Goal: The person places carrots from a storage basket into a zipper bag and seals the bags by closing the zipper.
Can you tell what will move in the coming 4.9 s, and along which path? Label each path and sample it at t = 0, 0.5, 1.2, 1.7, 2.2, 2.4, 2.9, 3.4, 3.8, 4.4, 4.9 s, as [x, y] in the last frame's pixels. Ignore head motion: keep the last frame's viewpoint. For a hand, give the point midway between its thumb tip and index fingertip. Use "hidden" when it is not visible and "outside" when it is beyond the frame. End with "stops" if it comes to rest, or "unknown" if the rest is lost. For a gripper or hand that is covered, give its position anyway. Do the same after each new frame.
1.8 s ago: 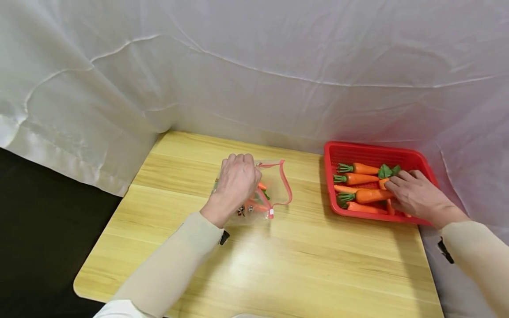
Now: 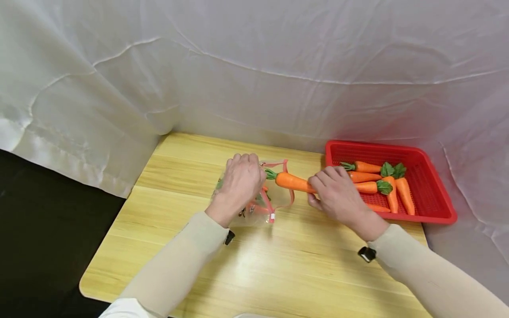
orange toy carrot with thin green stems: [291, 182] [278, 180] [271, 182] [272, 179] hidden hidden hidden hidden hidden hidden hidden
left hand: [256, 172] [268, 177] [260, 167] [258, 164] [259, 169] [264, 175] [263, 175] [257, 172] [256, 173] [261, 179] [260, 183]
right hand: [314, 188] [288, 183] [304, 202] [288, 190] [285, 191] [294, 193] stops

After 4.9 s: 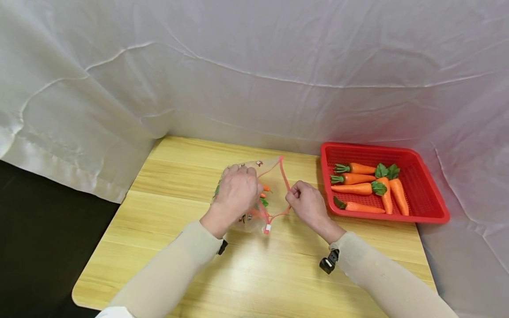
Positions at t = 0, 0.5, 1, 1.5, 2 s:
right hand: [293, 195] [291, 197] [291, 197] [297, 194] [337, 185]

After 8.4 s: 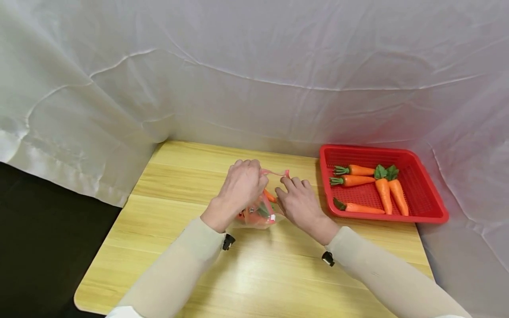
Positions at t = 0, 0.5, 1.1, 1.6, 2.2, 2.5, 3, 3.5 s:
right hand: [282, 196] [299, 205] [290, 191] [295, 194] [295, 193] [295, 194] [295, 195] [309, 191]

